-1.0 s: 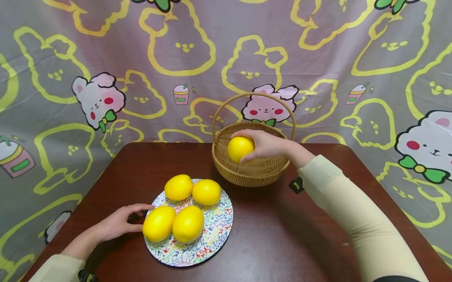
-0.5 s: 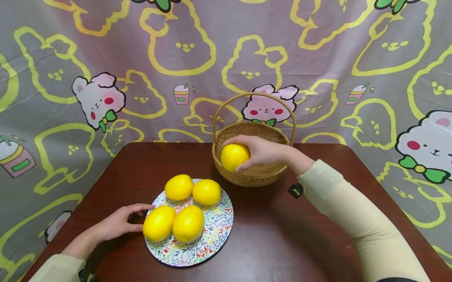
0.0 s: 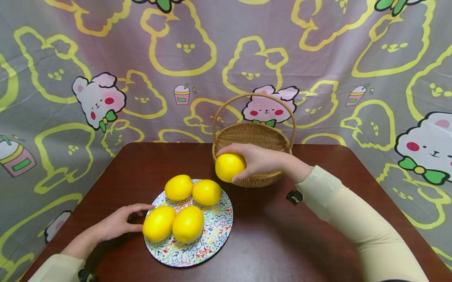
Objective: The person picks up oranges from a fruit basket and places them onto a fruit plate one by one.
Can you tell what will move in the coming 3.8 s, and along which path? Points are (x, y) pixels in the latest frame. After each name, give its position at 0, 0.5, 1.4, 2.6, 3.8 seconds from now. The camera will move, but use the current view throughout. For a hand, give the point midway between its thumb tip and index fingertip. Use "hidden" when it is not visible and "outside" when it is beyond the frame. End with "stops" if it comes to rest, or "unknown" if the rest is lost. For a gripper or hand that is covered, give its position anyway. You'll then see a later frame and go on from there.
yellow lemon-like orange: (230, 168) (227, 177) (220, 206) (216, 219) (217, 221)
right hand: (225, 169) (221, 180) (216, 210) (212, 222) (223, 214)

